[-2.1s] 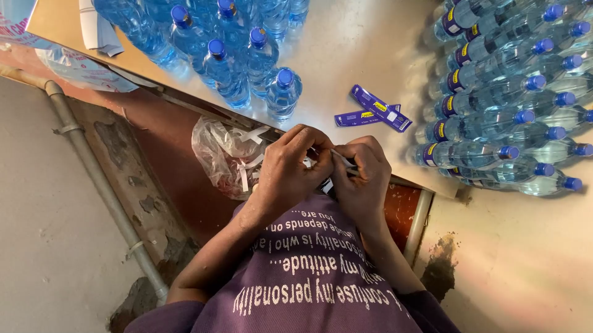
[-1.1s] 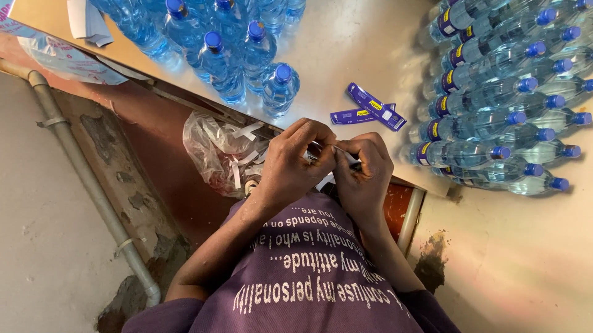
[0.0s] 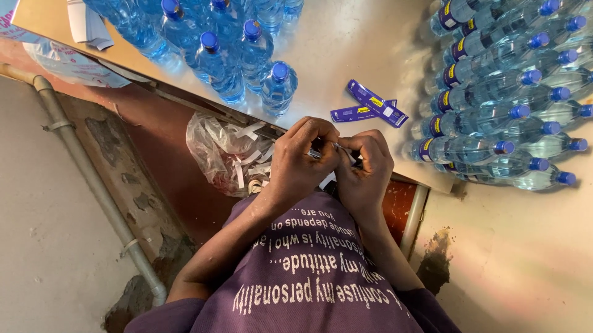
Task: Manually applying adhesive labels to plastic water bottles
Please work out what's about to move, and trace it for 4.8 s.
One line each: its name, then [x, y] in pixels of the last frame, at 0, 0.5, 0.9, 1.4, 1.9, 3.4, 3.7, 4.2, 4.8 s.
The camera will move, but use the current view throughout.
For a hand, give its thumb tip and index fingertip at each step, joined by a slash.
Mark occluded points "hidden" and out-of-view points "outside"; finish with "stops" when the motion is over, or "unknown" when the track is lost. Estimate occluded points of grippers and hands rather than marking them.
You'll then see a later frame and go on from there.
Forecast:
purple adhesive label: [345, 152] [351, 155] [344, 153] [347, 146] [363, 160] [438, 102] [393, 105] [365, 115] [499, 14]
left hand: [327, 138]/[333, 140] [341, 148]/[339, 141] [334, 138]/[335, 138] [337, 146]/[335, 137] [348, 150]/[350, 147] [203, 167]/[206, 147] [342, 178]/[327, 137] [358, 109]/[365, 104] outside
right hand: [340, 140]/[339, 141] [344, 143]/[344, 144] [332, 150]/[338, 140] [348, 139]/[350, 135] [349, 150]/[355, 142] [462, 154]/[467, 138] [381, 152]/[383, 134] [391, 156]/[383, 138] [534, 66]/[539, 69]

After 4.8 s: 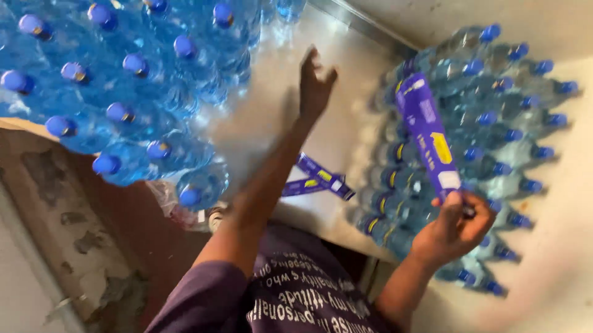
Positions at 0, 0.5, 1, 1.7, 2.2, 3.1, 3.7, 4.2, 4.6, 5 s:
purple adhesive label: [430, 134] [382, 139] [329, 123] [295, 137] [298, 133] [290, 132] [281, 141] [303, 142] [323, 154] [342, 146]
clear water bottle with blue cap: hidden outside [304, 92] [312, 109] [312, 109] [297, 108] [294, 115] [322, 108] [351, 115] [385, 140]
left hand: [336, 68]/[312, 47] outside [310, 109]/[290, 100] [286, 132]/[287, 132] [288, 131]/[284, 131] [276, 127]/[273, 132] [277, 128]/[271, 132] [292, 118]/[302, 126] [309, 132]/[310, 132] [342, 151]/[332, 123]
right hand: [457, 198]/[462, 199] [430, 168]/[432, 167] [364, 142]/[368, 142] [323, 148]/[320, 151] [323, 142]/[318, 147] [315, 132]/[297, 138] [301, 110]/[301, 118] [326, 100]/[310, 97] [335, 112]/[342, 107] [352, 135]/[386, 130]

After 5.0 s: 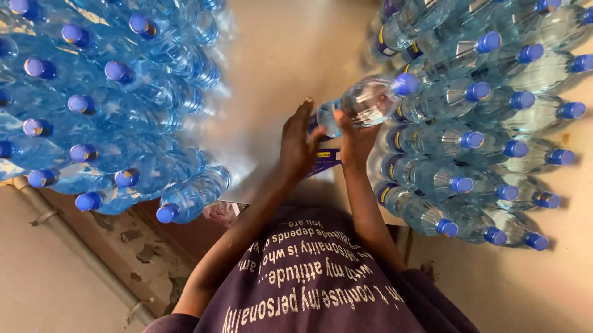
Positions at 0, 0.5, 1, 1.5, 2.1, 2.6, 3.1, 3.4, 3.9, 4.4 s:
purple adhesive label: [322, 123] [367, 110] [372, 97] [376, 83] stops
clear water bottle with blue cap: [359, 106] [394, 100] [417, 68] [402, 70] stops
purple adhesive label: [324, 155] [324, 155] [324, 155] [320, 157] [247, 284] outside outside outside [141, 331] outside
left hand: [325, 127]/[310, 100] [361, 130]/[355, 91] [392, 96]/[394, 59] [306, 148]/[299, 132] [315, 196]/[325, 194] [258, 262]/[257, 234] [217, 281]/[226, 265] [233, 288]/[242, 278] [174, 236]/[184, 230] [136, 259]/[127, 253]
right hand: [334, 107]/[373, 91] [370, 101]/[422, 101] [368, 124]/[380, 118] [362, 153]/[361, 148] [330, 213]/[327, 221] [294, 244]/[294, 232] [266, 255]/[272, 255] [254, 262]/[255, 260] [243, 241]/[255, 217] [213, 246]/[211, 217]

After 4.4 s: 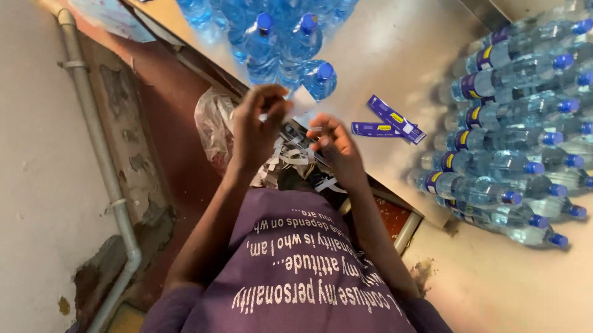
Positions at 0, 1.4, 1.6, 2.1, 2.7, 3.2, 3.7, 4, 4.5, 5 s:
purple adhesive label: [300, 102] [335, 144] [329, 152] [461, 115] [387, 129] [333, 120] [330, 117] [328, 117] [323, 121] [308, 132]
clear water bottle with blue cap: [313, 83] [313, 83] [313, 83] [313, 83] [336, 81] [335, 101] [335, 101] [335, 101] [332, 103] [315, 109]
left hand: [288, 101]/[283, 92] [334, 141]/[326, 133] [322, 138]/[318, 136] [235, 138]/[214, 121] [345, 94]/[324, 77] [318, 133]/[318, 135] [310, 113]/[306, 119] [309, 113]/[304, 120] [307, 112]/[307, 121] [288, 136]/[293, 137]
right hand: [322, 139]/[319, 119] [332, 142]/[329, 139] [330, 146]/[328, 142] [434, 174]/[428, 164] [386, 155]/[397, 144] [343, 141]/[347, 139] [345, 140]/[339, 142] [346, 140]/[338, 142] [334, 130]/[328, 134] [327, 124]/[319, 127]

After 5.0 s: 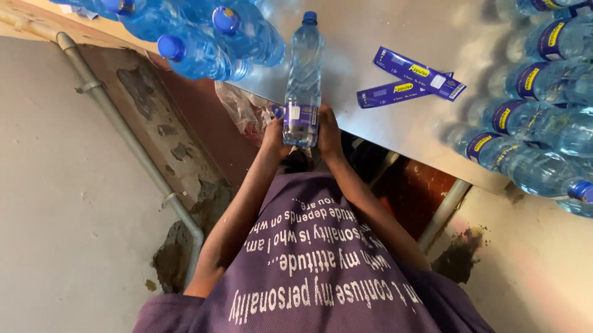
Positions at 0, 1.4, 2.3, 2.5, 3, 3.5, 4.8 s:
purple adhesive label: [298, 116] [321, 144] [505, 38] stops
clear water bottle with blue cap: [304, 81] [355, 92] [576, 20] [571, 21] stops
purple adhesive label: [419, 73] [419, 73] [419, 73] [419, 73] [426, 76] [356, 169] [300, 151]
left hand: [287, 113]/[293, 113] [344, 150]/[312, 95] [295, 137]/[288, 120] [296, 137]/[290, 116] [304, 137]/[297, 113] [367, 159]/[367, 145] [319, 164]/[320, 161]
right hand: [318, 102]/[317, 99] [335, 96]/[360, 63] [557, 4]/outside [497, 48]/[541, 52] [472, 95]/[471, 89] [410, 158]/[419, 127] [312, 173]/[344, 135]

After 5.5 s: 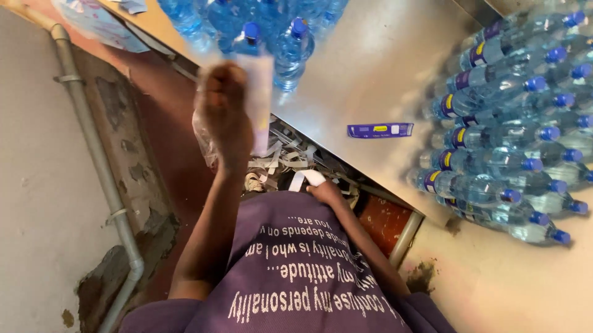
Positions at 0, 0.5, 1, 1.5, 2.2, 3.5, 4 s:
purple adhesive label: [258, 102] [305, 138] [308, 151] [497, 136] [388, 91] [312, 117] [310, 114]
clear water bottle with blue cap: [293, 54] [293, 54] [293, 54] [293, 54] [345, 36] [326, 88] [326, 88]
left hand: [234, 75]/[238, 71] [324, 131]/[319, 121] [305, 129]/[302, 131] [254, 127]/[238, 108] [343, 66]/[320, 48] [307, 106]/[302, 105] [315, 97]/[309, 92]
right hand: [305, 188]/[316, 183] [321, 131]/[323, 127] [318, 141]/[318, 137] [511, 167]/[509, 164] [413, 126]/[423, 115] [343, 124]/[341, 119] [343, 113]/[342, 115]

